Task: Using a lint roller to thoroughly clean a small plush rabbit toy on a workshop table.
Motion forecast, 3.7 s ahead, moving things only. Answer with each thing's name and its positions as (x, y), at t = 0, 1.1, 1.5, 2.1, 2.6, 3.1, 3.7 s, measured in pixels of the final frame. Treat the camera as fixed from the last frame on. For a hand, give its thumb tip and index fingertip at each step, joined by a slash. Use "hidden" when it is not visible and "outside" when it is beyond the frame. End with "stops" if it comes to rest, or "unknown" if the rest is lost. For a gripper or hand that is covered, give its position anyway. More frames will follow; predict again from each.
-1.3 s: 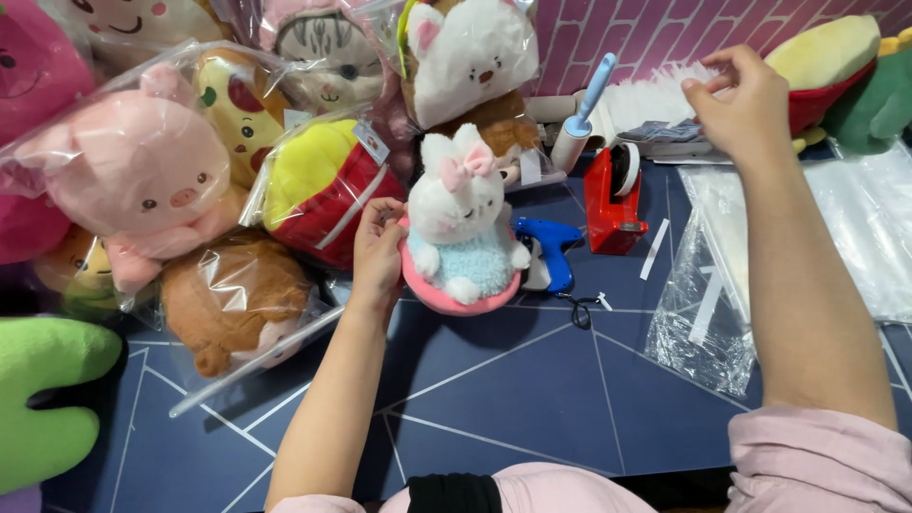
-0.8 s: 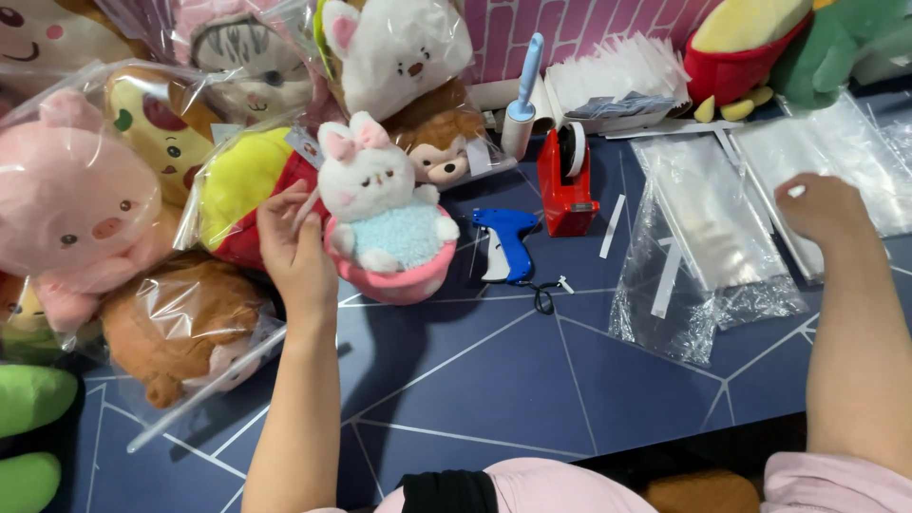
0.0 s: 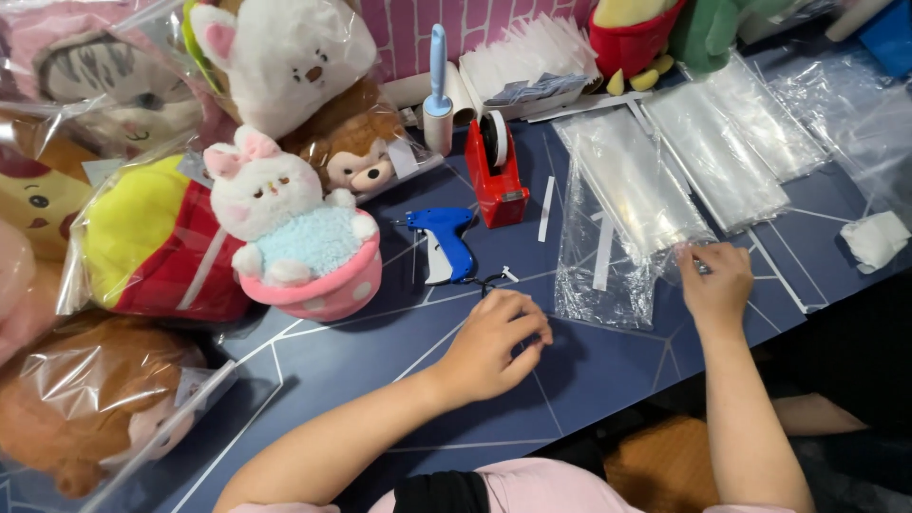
stack of clear plastic bags: (634, 181) (633, 183) (640, 202) (658, 210) (647, 197) (637, 188) (628, 188)
left hand: (535, 342)/(545, 343) (653, 324)/(652, 282) (649, 288)/(653, 241) (643, 247)/(630, 202) (645, 249)/(648, 210) (661, 315)/(681, 293) (667, 284)/(683, 257)
right hand: (680, 248)/(685, 249) (673, 251)/(681, 254) (702, 268)/(702, 266) (719, 285)/(717, 289) (704, 271)/(701, 273) (705, 258)/(708, 260) (676, 269)/(668, 271)

